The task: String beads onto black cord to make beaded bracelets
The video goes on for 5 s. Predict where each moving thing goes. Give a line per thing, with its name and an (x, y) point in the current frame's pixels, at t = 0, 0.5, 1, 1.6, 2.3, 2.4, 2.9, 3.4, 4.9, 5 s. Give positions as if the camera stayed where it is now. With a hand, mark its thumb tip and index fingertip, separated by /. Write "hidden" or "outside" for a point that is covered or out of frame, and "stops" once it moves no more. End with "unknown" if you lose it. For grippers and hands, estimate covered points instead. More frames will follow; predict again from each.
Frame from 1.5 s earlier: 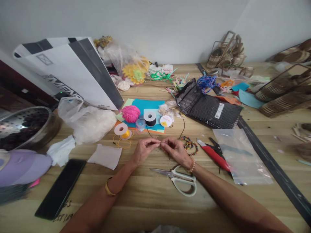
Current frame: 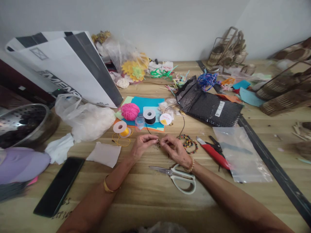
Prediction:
black cord: (162, 141) (162, 141) (162, 141) (162, 141) (162, 142) (162, 142) (162, 141) (163, 141) (167, 137) (168, 136)
left hand: (158, 141)/(158, 139) (158, 142)/(158, 139) (158, 142)/(158, 139) (159, 143)/(159, 140) (159, 145)/(160, 143) (159, 145)/(160, 143) (159, 144)/(159, 142) (159, 142)/(159, 143) (161, 149)/(163, 149) (161, 148)/(163, 149)
right hand: (162, 144)/(161, 146) (161, 143)/(161, 146) (162, 143)/(161, 146) (161, 143)/(161, 146) (161, 144)/(160, 147) (161, 144)/(160, 147) (161, 144)/(160, 146) (161, 144)/(160, 147) (167, 137)/(168, 141) (168, 135)/(169, 138)

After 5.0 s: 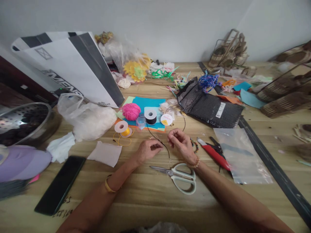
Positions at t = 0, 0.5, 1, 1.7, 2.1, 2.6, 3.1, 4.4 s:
black cord: (169, 137) (169, 136) (167, 137) (164, 140) stops
left hand: (162, 148)/(164, 149) (156, 140)/(159, 139) (158, 143)/(159, 143) (157, 138)/(157, 139) (158, 139)/(158, 141) (159, 140)/(159, 142) (160, 141)/(160, 143) (161, 142)/(160, 142)
right hand: (169, 135)/(170, 138) (169, 135)/(169, 138) (166, 138)/(167, 140) (164, 141)/(163, 143) (162, 143)/(163, 146) stops

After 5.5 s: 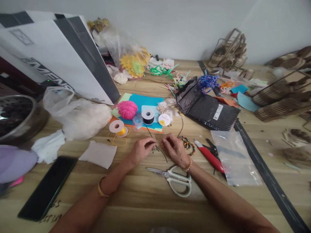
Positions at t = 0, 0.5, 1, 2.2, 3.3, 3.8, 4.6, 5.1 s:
black cord: (163, 140) (162, 139) (160, 141) (168, 136) (162, 139) (158, 144) stops
left hand: (156, 144)/(158, 145) (158, 143)/(158, 143) (158, 143)/(158, 142) (158, 150)/(161, 152) (154, 148)/(155, 153) (154, 146)/(156, 150) (155, 151)/(157, 153) (155, 148)/(156, 150)
right hand: (164, 141)/(163, 144) (162, 141)/(162, 143) (159, 142)/(160, 145) (169, 135)/(168, 138) (164, 143)/(163, 146) (159, 149)/(158, 150) (161, 142)/(158, 144) (160, 143)/(159, 146)

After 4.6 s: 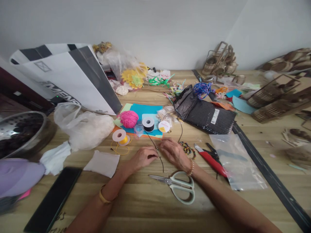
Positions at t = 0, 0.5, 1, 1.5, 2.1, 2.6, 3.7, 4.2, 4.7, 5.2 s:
left hand: (157, 157)/(159, 160) (157, 154)/(158, 156) (156, 150)/(156, 149) stops
right hand: (162, 148)/(160, 150) (161, 150)/(160, 153) (165, 150)/(162, 151) (162, 154)/(161, 156) stops

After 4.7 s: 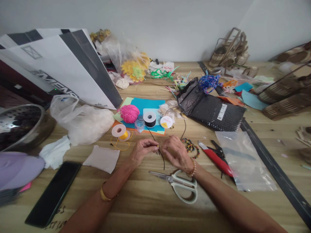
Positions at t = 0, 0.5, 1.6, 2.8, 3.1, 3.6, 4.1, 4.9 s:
black cord: (161, 148) (161, 148) (161, 148) (161, 148) (161, 148) (166, 141) stops
left hand: (160, 149)/(158, 146) (158, 149)/(158, 146) (160, 150)/(160, 147) (161, 149)/(160, 147) (160, 149)/(160, 148) (155, 152)/(158, 155) (158, 137)/(159, 139) (153, 135)/(155, 134)
right hand: (164, 150)/(162, 151) (163, 151)/(161, 153) (163, 150)/(161, 151) (163, 149)/(161, 151) (163, 148)/(163, 152) (168, 142)/(166, 144) stops

